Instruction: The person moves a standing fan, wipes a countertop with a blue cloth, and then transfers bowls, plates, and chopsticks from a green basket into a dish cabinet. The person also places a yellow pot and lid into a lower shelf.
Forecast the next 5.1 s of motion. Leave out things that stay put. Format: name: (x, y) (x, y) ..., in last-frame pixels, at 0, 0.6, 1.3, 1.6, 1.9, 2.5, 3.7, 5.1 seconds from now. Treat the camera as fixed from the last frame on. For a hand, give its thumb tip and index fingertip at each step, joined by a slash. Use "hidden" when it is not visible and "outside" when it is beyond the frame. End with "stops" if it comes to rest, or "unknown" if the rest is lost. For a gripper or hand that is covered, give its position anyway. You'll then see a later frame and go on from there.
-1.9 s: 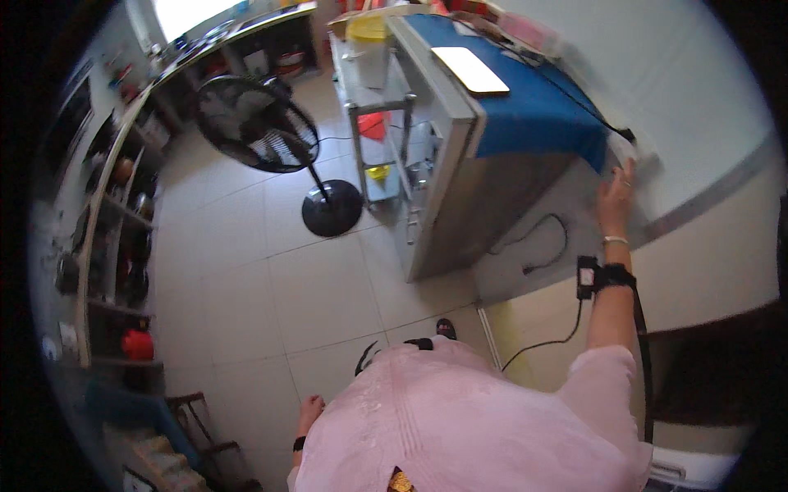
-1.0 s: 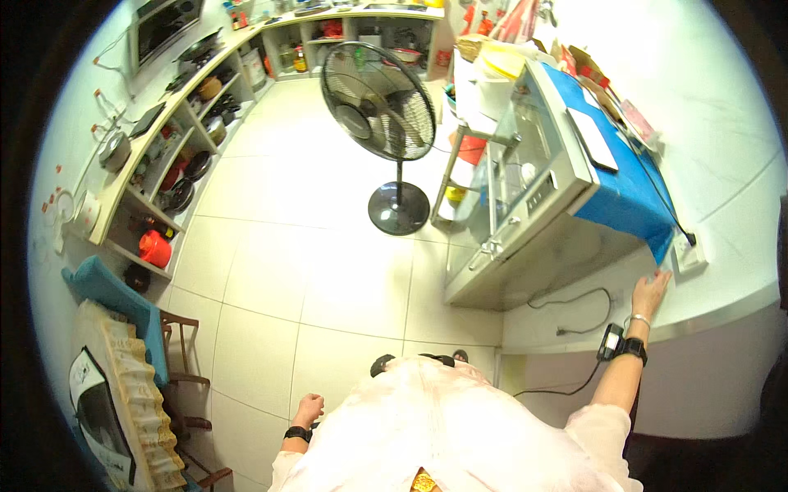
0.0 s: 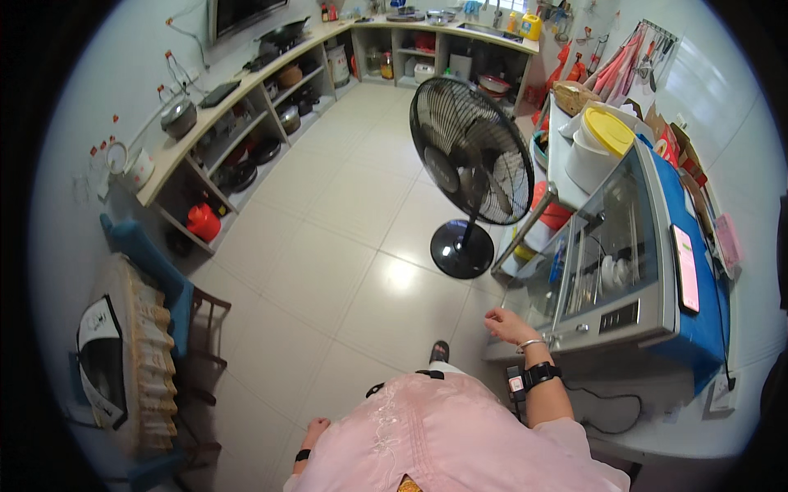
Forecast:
black standing fan: (472, 153) (472, 153) (472, 155) (468, 148) (465, 147) (462, 126) (448, 126) (473, 103)
left hand: (329, 420)/(329, 421) (319, 356)/(320, 359) (312, 243)/(312, 247) (325, 232)/(324, 237) (377, 168)/(375, 174) (421, 113)/(431, 130) (411, 116)/(419, 125) (447, 92)/(453, 102)
right hand: (485, 322)/(486, 319) (512, 252)/(517, 250) (509, 234)/(529, 220) (500, 226)/(524, 209) (496, 227)/(520, 214) (464, 197)/(502, 198) (442, 178)/(474, 173) (438, 157)/(473, 162)

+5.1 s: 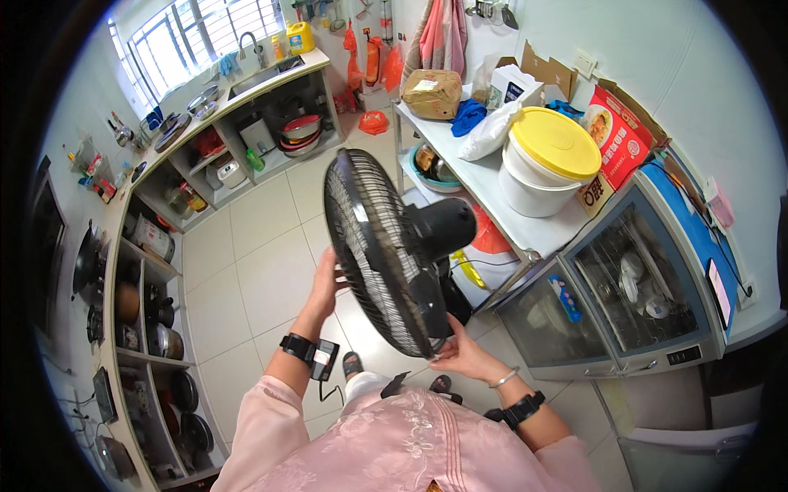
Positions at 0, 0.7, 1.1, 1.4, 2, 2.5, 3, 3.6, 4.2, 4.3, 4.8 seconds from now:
black standing fan: (392, 252) (408, 261) stops
left hand: (329, 250)/(341, 248) (236, 323)/(242, 320) (219, 316)/(224, 314) (209, 286)/(213, 287) (231, 242)/(233, 247) (252, 172)/(254, 177) (302, 124)/(305, 129) (361, 93)/(364, 100) (432, 84)/(435, 96) (437, 87)/(440, 98) (450, 90)/(450, 102)
right hand: (430, 367)/(449, 316) (329, 355)/(345, 348) (271, 291)/(280, 290) (266, 240)/(271, 244) (304, 175)/(308, 181) (319, 148)/(322, 153) (379, 125)/(378, 130) (430, 126)/(428, 131) (447, 133)/(447, 137) stops

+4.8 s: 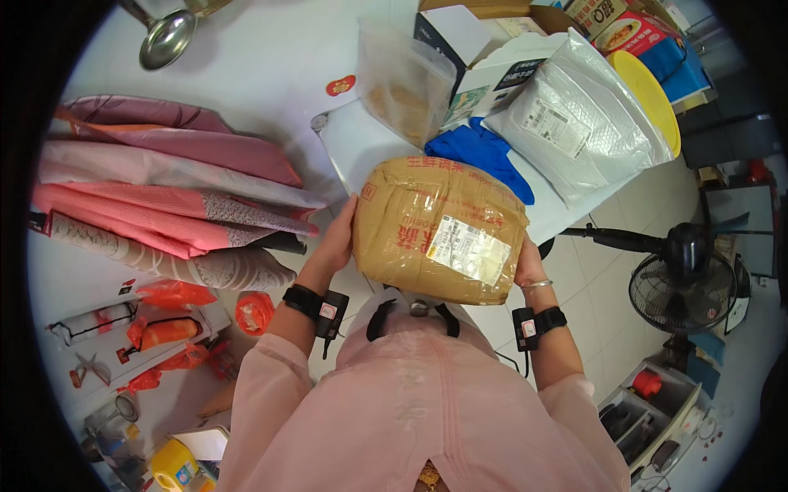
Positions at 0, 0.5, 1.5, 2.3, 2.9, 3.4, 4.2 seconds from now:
taped brown cardboard parcel: (440, 230) (433, 229) (315, 342) (279, 373) (299, 368) (317, 325) (314, 284)
left hand: (352, 196)/(373, 200) (347, 195)/(370, 198) (249, 382)/(266, 362) (233, 416)/(239, 401) (248, 419)/(258, 402) (247, 365)/(263, 354) (237, 334)/(255, 326)
right hand: (519, 221)/(500, 220) (522, 216)/(493, 218) (346, 273)/(339, 292) (267, 331)/(272, 335) (261, 322)/(270, 335) (288, 294)/(294, 300) (292, 295)/(299, 300)

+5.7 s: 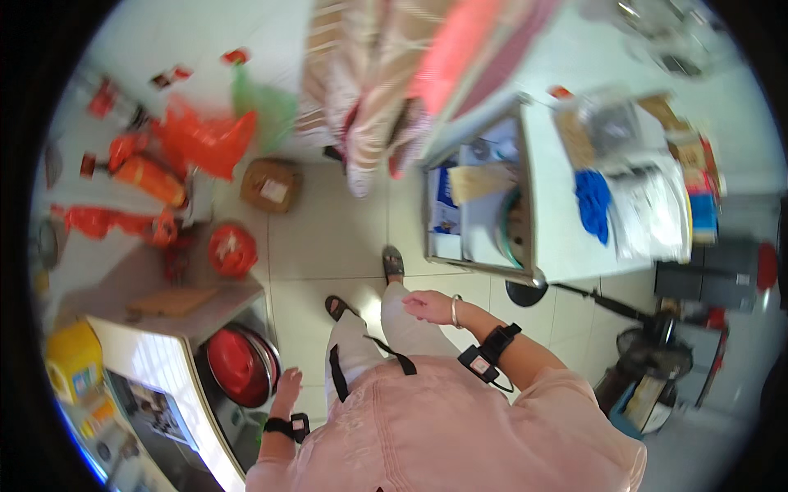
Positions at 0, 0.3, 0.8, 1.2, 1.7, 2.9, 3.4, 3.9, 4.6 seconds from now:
blue cloth: (593, 204) (593, 204) (594, 213) (608, 226) (618, 233) (459, 264) (561, 206) (457, 166) (561, 199)
left hand: (306, 371)/(305, 368) (312, 385)/(309, 381) (363, 378)/(355, 374) (362, 368)/(356, 364) (351, 347)/(345, 344) (342, 350)/(338, 346) (333, 365)/(329, 363) (349, 367)/(343, 363) (331, 299)/(328, 296)
right hand: (412, 303)/(413, 302) (503, 277)/(495, 271) (563, 204)/(582, 190) (595, 224)/(601, 213) (611, 229)/(610, 223) (463, 273)/(460, 251) (551, 211)/(568, 199) (487, 167)/(481, 147) (550, 331)/(550, 315)

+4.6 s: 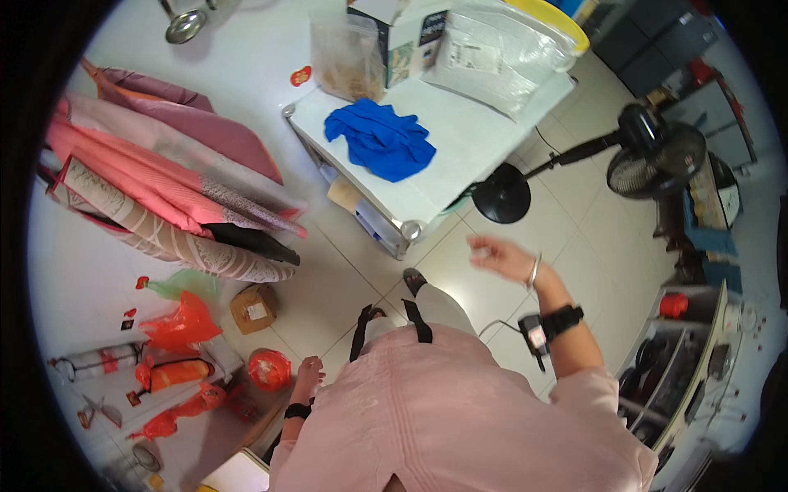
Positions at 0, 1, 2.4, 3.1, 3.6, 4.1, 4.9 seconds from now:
blue cloth: (380, 139) (380, 139) (383, 137) (424, 88) stops
green plastic basket: hidden (474, 204) hidden hidden (465, 234) (482, 228) (561, 214)
yellow ceramic pot: hidden (473, 205) hidden hidden hidden (476, 240) (567, 245)
left hand: (319, 361)/(319, 359) (445, 387)/(444, 383) (385, 164)/(378, 133) (473, 226)/(471, 220) (419, 257)/(415, 257) (420, 254)/(412, 251) (519, 251)/(509, 233)
right hand: (468, 267)/(467, 246) (555, 375)/(547, 367) (471, 245)/(470, 245) (445, 212)/(440, 218) (473, 222)/(470, 225) (507, 233)/(504, 234) (607, 252)/(600, 245)

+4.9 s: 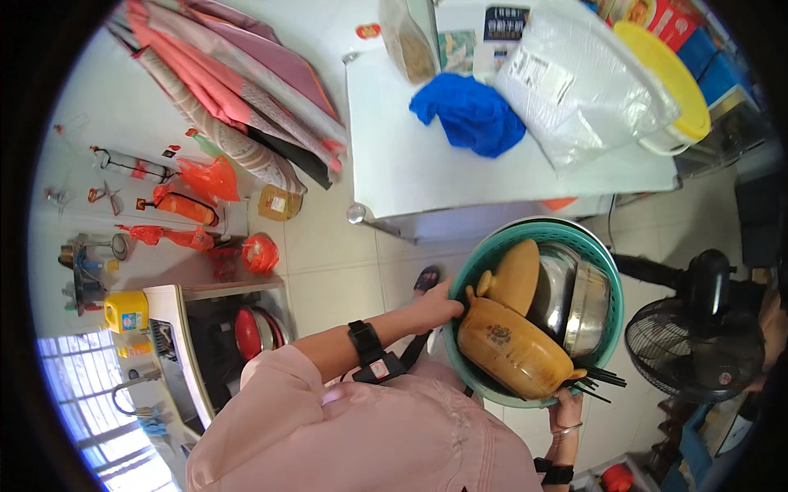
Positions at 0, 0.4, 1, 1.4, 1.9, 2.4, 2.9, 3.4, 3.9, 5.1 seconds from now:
green plastic basket: (533, 312) (459, 233) (396, 137) (407, 112) stops
yellow ceramic pot: (515, 348) (455, 271) (407, 188) (410, 175) (408, 168) (409, 171) (402, 168) (396, 158) (383, 161) (343, 135)
left hand: (457, 311)/(468, 288) (382, 245)/(394, 226) (344, 179)/(356, 168) (341, 157)/(349, 145) (346, 134)/(357, 118) (345, 139)/(365, 107) (346, 139)/(363, 105) (330, 125)/(336, 112) (308, 122)/(308, 115) (259, 72)/(280, 61)
right hand: (555, 391)/(558, 378) (524, 314)/(520, 304) (479, 219)/(476, 222) (483, 219)/(483, 231) (491, 161)/(491, 170) (479, 172)/(478, 172) (478, 172)/(474, 171) (478, 167)/(473, 172) (478, 154)/(472, 167) (444, 171)/(445, 139)

